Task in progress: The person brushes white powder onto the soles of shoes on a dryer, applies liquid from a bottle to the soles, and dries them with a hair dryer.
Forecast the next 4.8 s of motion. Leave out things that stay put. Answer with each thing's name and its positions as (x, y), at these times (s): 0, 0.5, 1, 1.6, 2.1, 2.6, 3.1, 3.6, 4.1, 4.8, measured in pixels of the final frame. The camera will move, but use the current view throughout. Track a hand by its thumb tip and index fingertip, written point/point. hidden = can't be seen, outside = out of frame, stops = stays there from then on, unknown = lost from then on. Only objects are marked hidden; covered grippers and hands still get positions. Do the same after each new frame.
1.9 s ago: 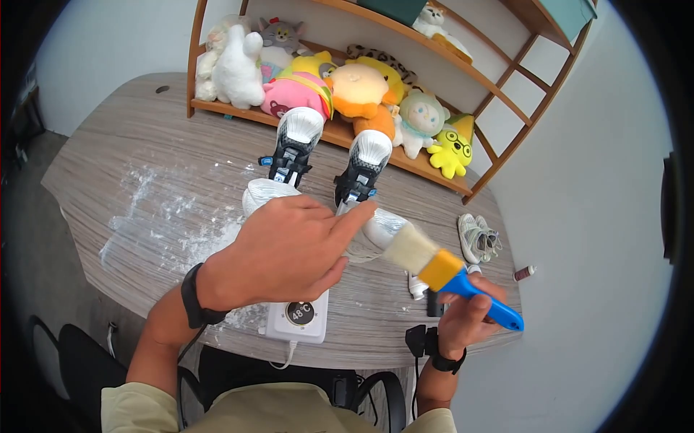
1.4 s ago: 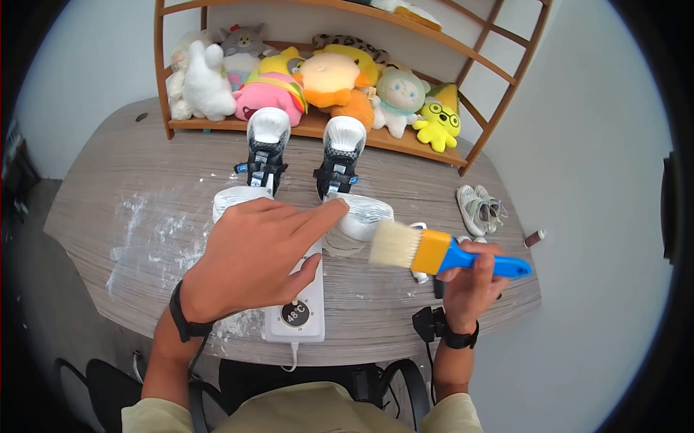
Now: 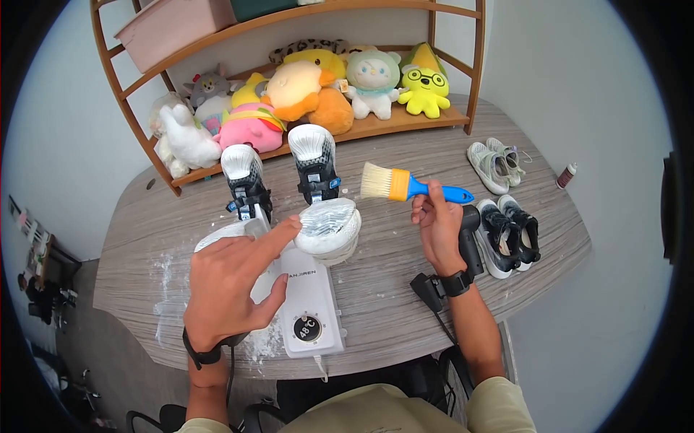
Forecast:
blue and yellow paintbrush: (413, 186) (396, 196) (403, 193) (439, 201) (370, 252) (241, 342) (175, 352) (161, 328) (140, 291) (155, 262)
left hand: (267, 282)/(288, 231) (269, 282)/(295, 228) (271, 283)/(295, 230) (266, 279)/(283, 228) (191, 288)/(178, 276) (230, 343)/(219, 315) (178, 341)/(165, 336) (170, 328)/(155, 312) (161, 299)/(133, 290) (158, 267)/(146, 255)
right hand: (433, 182)/(416, 183) (415, 193)/(398, 195) (423, 191)/(407, 191) (477, 223)/(460, 200) (388, 279)/(406, 244) (237, 355)/(242, 328) (267, 309)/(257, 300) (287, 304)/(275, 298) (277, 300)/(269, 294) (223, 283)/(215, 254)

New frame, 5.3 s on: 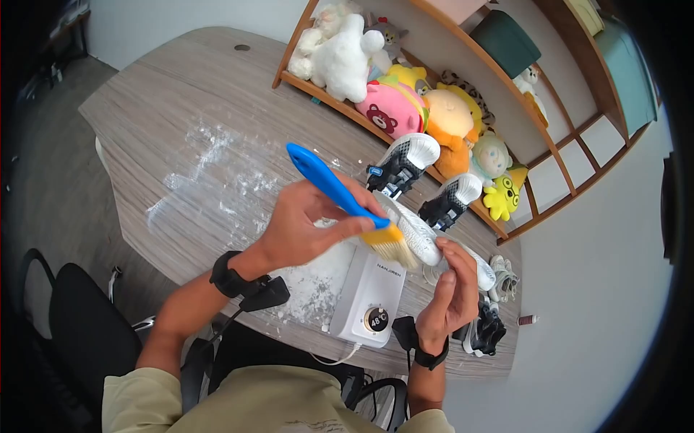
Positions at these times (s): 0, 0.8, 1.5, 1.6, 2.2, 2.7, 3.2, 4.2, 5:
blue and yellow paintbrush: (363, 214) (339, 174) (342, 168) (340, 161) (338, 155) (341, 143) (348, 156) (361, 168) (398, 219)
left hand: (365, 228)/(362, 203) (337, 169)/(333, 152) (346, 159)/(343, 155) (347, 158)/(341, 150) (342, 149)/(338, 142) (346, 137)/(343, 134) (353, 147)/(349, 143) (366, 164)/(362, 145) (394, 230)/(399, 205)
right hand: (448, 273)/(445, 250) (447, 276)/(450, 254) (441, 264)/(446, 242) (445, 267)/(450, 244) (444, 269)/(448, 247) (444, 267)/(449, 245) (448, 266)/(452, 243) (460, 277)/(468, 256) (460, 293)/(470, 274)

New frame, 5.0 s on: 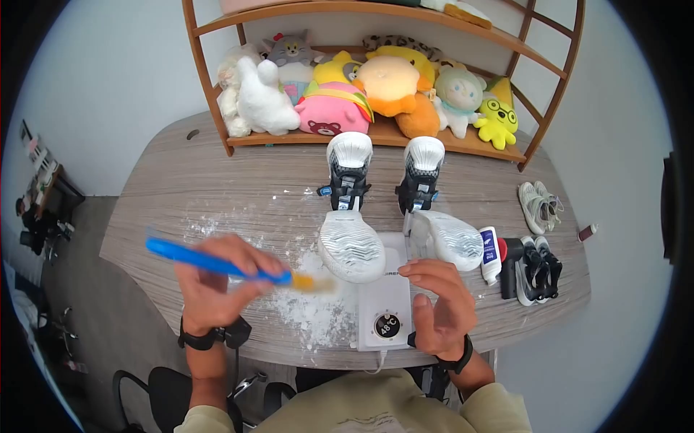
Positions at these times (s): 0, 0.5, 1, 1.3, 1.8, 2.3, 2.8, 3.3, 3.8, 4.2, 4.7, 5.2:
blue and yellow paintbrush: (266, 277) (298, 311) (391, 315) (432, 328) (458, 304) (440, 305) (426, 300) (406, 288) (391, 291) (378, 255) (392, 251) (426, 282)
left hand: (273, 285)/(253, 270) (326, 322)/(311, 302) (401, 328)/(409, 297) (404, 333)/(423, 312) (358, 321)/(357, 291) (360, 287)/(356, 241) (365, 279)/(355, 240) (348, 273)/(339, 230) (340, 269)/(329, 224) (344, 271)/(331, 227) (361, 277)/(341, 234) (365, 276)/(343, 233)
right hand: (419, 295)/(413, 276) (433, 304)/(429, 287) (449, 306)/(453, 288) (434, 328)/(445, 302) (455, 331)/(473, 313) (447, 331)/(462, 317) (433, 326)/(444, 313) (412, 320)/(422, 302) (400, 327)/(409, 289) (387, 311)/(384, 272) (397, 293)/(399, 261) (433, 318)/(445, 293)

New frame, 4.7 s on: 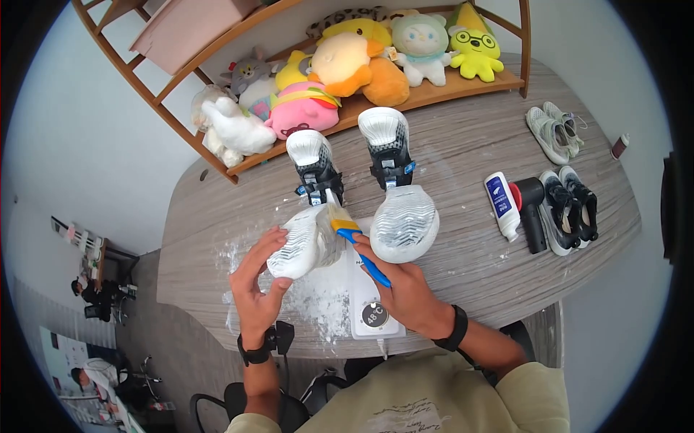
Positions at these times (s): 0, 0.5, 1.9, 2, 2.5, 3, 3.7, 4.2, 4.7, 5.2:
blue and yellow paintbrush: (354, 238) (368, 270) (322, 317) (352, 298) (361, 299) (451, 271) (483, 193) (464, 173) (467, 170) (461, 174)
left hand: (296, 277)/(283, 239) (296, 276)/(283, 238) (272, 282)/(272, 251) (272, 282)/(268, 251) (275, 283)/(270, 251) (295, 286)/(302, 257) (348, 261)/(385, 230) (353, 266)/(389, 230) stops
right hand: (374, 279)/(359, 248) (395, 306)/(382, 283) (354, 345)/(350, 339) (377, 334)/(381, 330) (391, 328)/(397, 321) (486, 304)/(509, 282) (518, 178)/(509, 174) (496, 158)/(486, 157) (494, 158)/(488, 156) (484, 163)/(481, 162)

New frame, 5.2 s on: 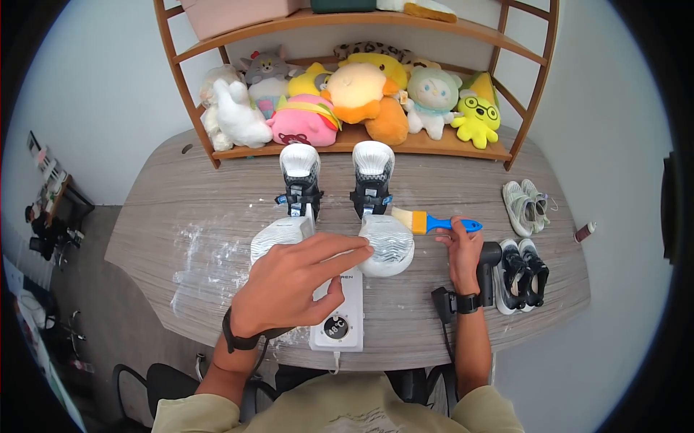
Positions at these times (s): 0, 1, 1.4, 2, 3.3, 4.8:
blue and yellow paintbrush: (433, 223) (466, 238) (457, 264) (453, 225) (435, 229) (435, 229)
left hand: (328, 281)/(368, 253) (315, 275)/(364, 255) (312, 273)/(359, 243) (314, 276)/(364, 233) (326, 292)/(373, 242) (330, 292)/(375, 243)
right hand: (456, 219)/(454, 217) (495, 252)/(496, 243) (487, 271)/(484, 259) (477, 232)/(466, 226) (457, 233)/(447, 230) (463, 233)/(449, 232)

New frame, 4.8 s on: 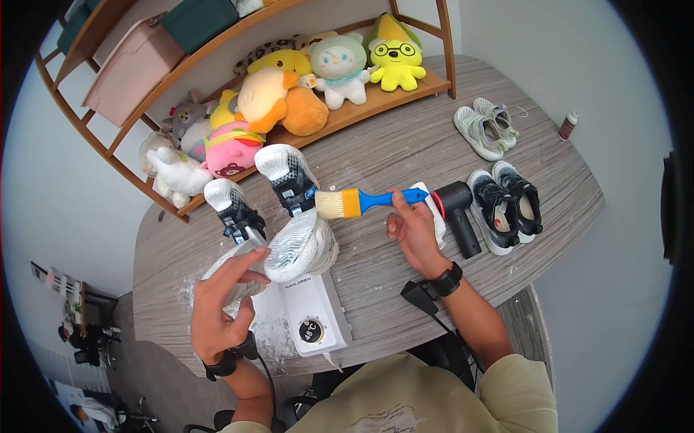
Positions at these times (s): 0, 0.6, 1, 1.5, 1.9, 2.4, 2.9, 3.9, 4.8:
blue and yellow paintbrush: (367, 201) (374, 199) (381, 192) (330, 176) (289, 146) (314, 161) (317, 146) (330, 147) (341, 160)
left hand: (246, 309)/(262, 253) (242, 310)/(259, 260) (190, 312)/(194, 286) (183, 255)/(187, 225) (221, 184)/(238, 154) (232, 196)/(246, 154) (234, 191)/(252, 152) (238, 192)/(256, 150) (237, 194)/(257, 147)
right hand: (398, 193)/(386, 197) (403, 190)/(394, 190) (413, 179)/(404, 183) (357, 169)/(358, 165) (312, 162)/(311, 150) (339, 161)/(340, 152) (343, 143)/(344, 149) (355, 144)/(350, 145) (352, 152)/(350, 157)

